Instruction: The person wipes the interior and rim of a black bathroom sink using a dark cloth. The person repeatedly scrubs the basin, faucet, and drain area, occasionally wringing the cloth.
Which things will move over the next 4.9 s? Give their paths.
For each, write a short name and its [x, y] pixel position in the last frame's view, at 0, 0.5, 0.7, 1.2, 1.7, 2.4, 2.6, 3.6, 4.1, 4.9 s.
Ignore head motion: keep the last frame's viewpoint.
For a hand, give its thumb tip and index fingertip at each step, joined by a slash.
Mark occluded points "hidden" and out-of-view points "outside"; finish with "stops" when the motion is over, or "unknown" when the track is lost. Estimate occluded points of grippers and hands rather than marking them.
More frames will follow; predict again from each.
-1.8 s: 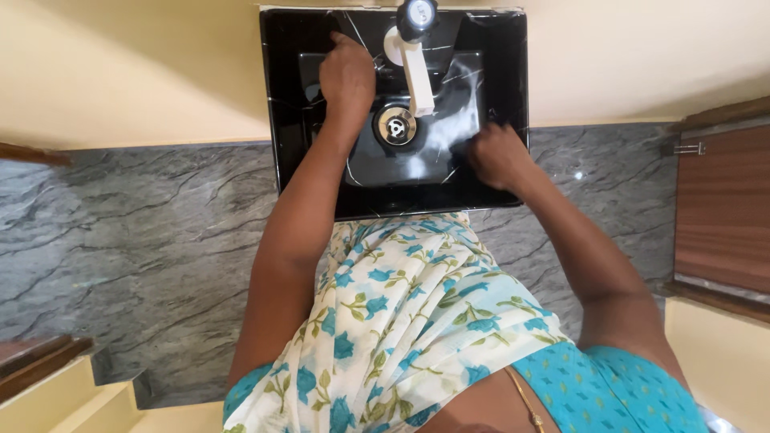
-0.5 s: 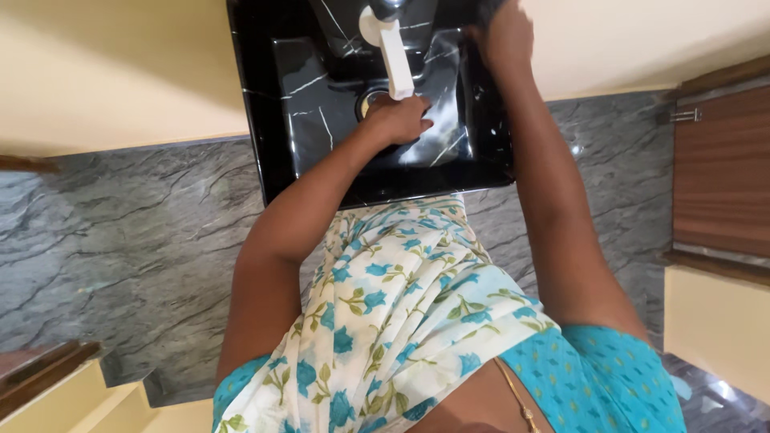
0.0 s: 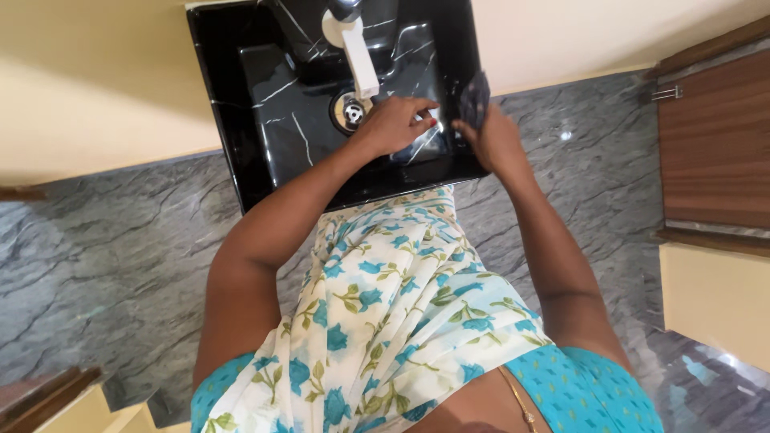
dark dotted cloth: [473, 101] [506, 139] [484, 105] [456, 104] [487, 84] [460, 74] [474, 62] [467, 47] [451, 1] [453, 34]
left hand: [433, 122]/[436, 104] [517, 98]/[521, 88] [505, 71]/[504, 63] [493, 55]/[496, 35] [500, 62]/[503, 35] [476, 45]/[468, 37] [462, 27]/[460, 16] [472, 88]/[453, 53] [448, 65]/[430, 40] [441, 58]/[427, 36]
right hand: [456, 121]/[478, 114] [559, 95]/[483, 114] [549, 93]/[527, 64] [502, 90]/[500, 74] [508, 49]/[514, 40] [479, 85]/[491, 59] [511, 38]/[509, 16] [460, 78]/[487, 59] [449, 20]/[460, 13] [440, 57]/[472, 21]

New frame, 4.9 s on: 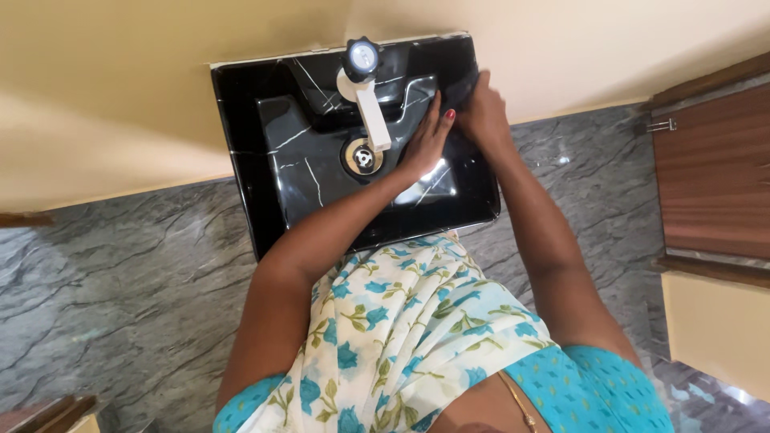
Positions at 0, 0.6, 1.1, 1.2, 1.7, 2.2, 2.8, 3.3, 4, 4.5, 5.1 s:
dark dotted cloth: [460, 91] [460, 72] [473, 164] [467, 144] [449, 60] [455, 71] [451, 35] [471, 67] [429, 56] [407, 48] [366, 103]
left hand: [449, 114]/[434, 92] [443, 108]/[432, 89] [447, 114]/[434, 94] [448, 115]/[434, 93] [450, 116]/[433, 96] [431, 155]/[433, 120] [431, 160]/[421, 129] [433, 152]/[428, 143] [428, 153]/[427, 145] [310, 52]/[313, 49] [272, 38]/[283, 57]
right hand: [447, 112]/[477, 80] [451, 94]/[462, 86] [464, 187]/[483, 162] [458, 165]/[482, 138] [436, 70]/[456, 45] [441, 115]/[451, 80] [458, 41]/[462, 31] [430, 82]/[431, 56] [432, 56]/[435, 43] [398, 54]/[391, 52] [371, 121]/[363, 110]

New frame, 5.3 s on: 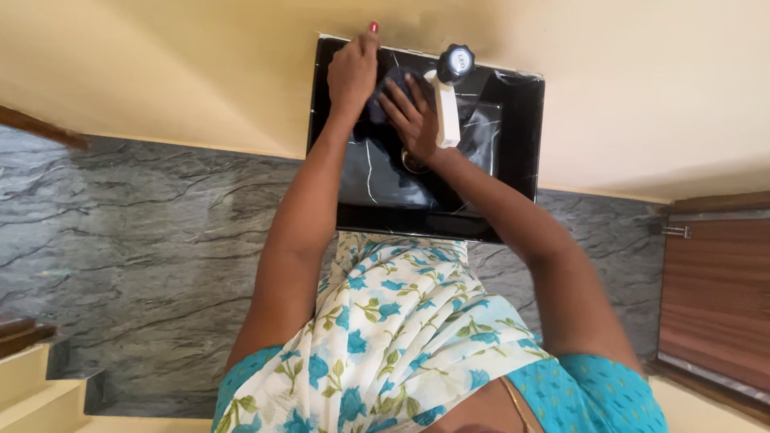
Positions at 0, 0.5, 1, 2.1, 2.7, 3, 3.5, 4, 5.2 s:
dark dotted cloth: [395, 91] [398, 81] [389, 93] [365, 45] [357, 67] [338, 70] [330, 47] [332, 174] [312, 115]
left hand: [371, 27]/[374, 49] [373, 29]/[366, 44] [339, 18]/[337, 41] [308, 14]/[315, 32] [305, 14]/[315, 31] [291, 14]/[313, 33] [291, 13]/[308, 30] [290, 16]/[305, 31] [254, 117]/[262, 112]
right hand: [400, 121]/[388, 96] [383, 114]/[371, 94] [396, 126]/[381, 108] [339, 71]/[332, 51] [351, 85]/[341, 65] [341, 85]/[339, 68] [334, 61]/[332, 45] [339, 167]/[326, 161] [357, 146]/[355, 133]

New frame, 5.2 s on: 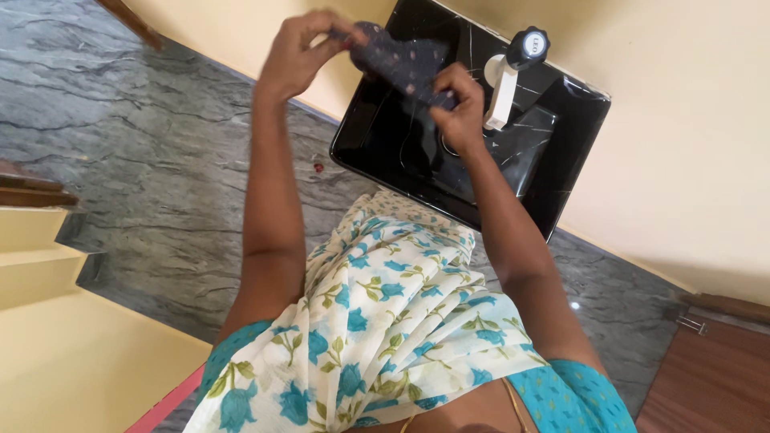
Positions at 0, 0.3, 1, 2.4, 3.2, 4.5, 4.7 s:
dark dotted cloth: [402, 65] [368, 123] [416, 48] [419, 39] [428, 39] [450, 45] [421, 69]
left hand: [349, 48]/[358, 45] [337, 123]/[334, 103] [394, 42]/[385, 39] [440, 88]/[443, 38] [376, 105]/[370, 48] [392, 104]/[372, 53] [388, 83]/[377, 57]
right hand: [431, 111]/[435, 97] [380, 159]/[376, 143] [396, 109]/[405, 78] [433, 86]/[426, 74] [401, 67]/[415, 37] [431, 78]/[440, 64] [425, 85]/[427, 74]

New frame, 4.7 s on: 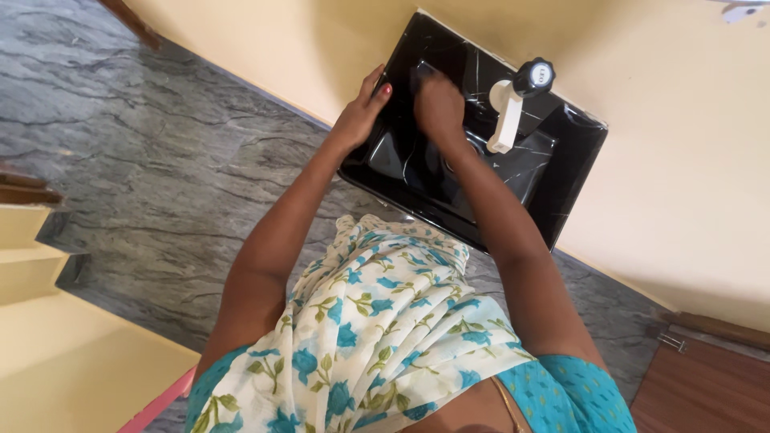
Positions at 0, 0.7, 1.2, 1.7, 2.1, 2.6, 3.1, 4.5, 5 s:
dark dotted cloth: [422, 77] [374, 176] [402, 185] [475, 213] [441, 150] [512, 171] [476, 155] [542, 83] [543, 87]
left hand: [391, 90]/[380, 63] [385, 91]/[382, 71] [400, 97]/[386, 68] [428, 154]/[420, 109] [434, 149]/[420, 102] [435, 154]/[419, 108] [434, 154]/[417, 110] [497, 37]/[483, 34] [491, 49]/[482, 48]
right hand: [426, 93]/[428, 83] [398, 188]/[369, 176] [428, 192]/[398, 182] [482, 221]/[472, 216] [438, 166]/[436, 157] [514, 180]/[498, 160] [484, 167]/[478, 148] [523, 102]/[517, 83] [537, 95]/[532, 79]

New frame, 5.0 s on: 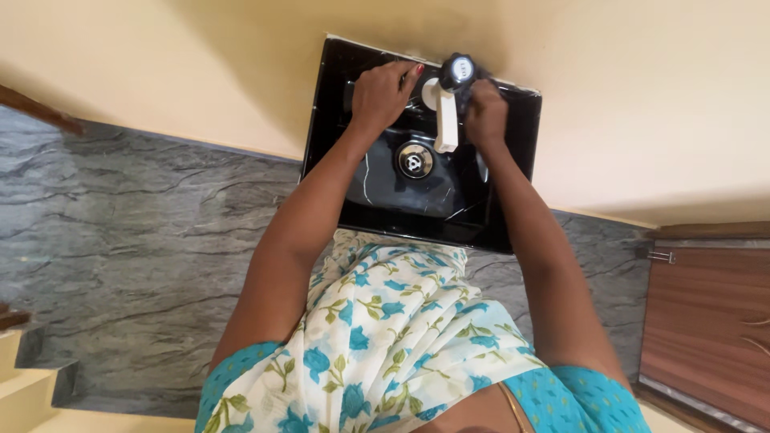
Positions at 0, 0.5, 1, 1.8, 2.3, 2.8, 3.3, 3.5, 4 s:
dark dotted cloth: [479, 87] [439, 80] [463, 92] [460, 79] [432, 130] [441, 142] [445, 145] [442, 150] [448, 148]
left hand: [422, 67]/[413, 66] [424, 74]/[417, 71] [433, 74]/[412, 84] [435, 66]/[425, 70] [436, 68]/[428, 70] [436, 71]/[426, 69] [436, 74]/[425, 73] [436, 78]/[426, 75] [443, 88]/[439, 67]
right hand: [476, 94]/[467, 82] [451, 88]/[442, 60] [442, 54]/[449, 58] [452, 118]/[452, 108] [438, 126]/[445, 109] [443, 124]/[455, 114] [453, 102]/[442, 103] [450, 103]/[437, 108] [441, 157]/[431, 121]

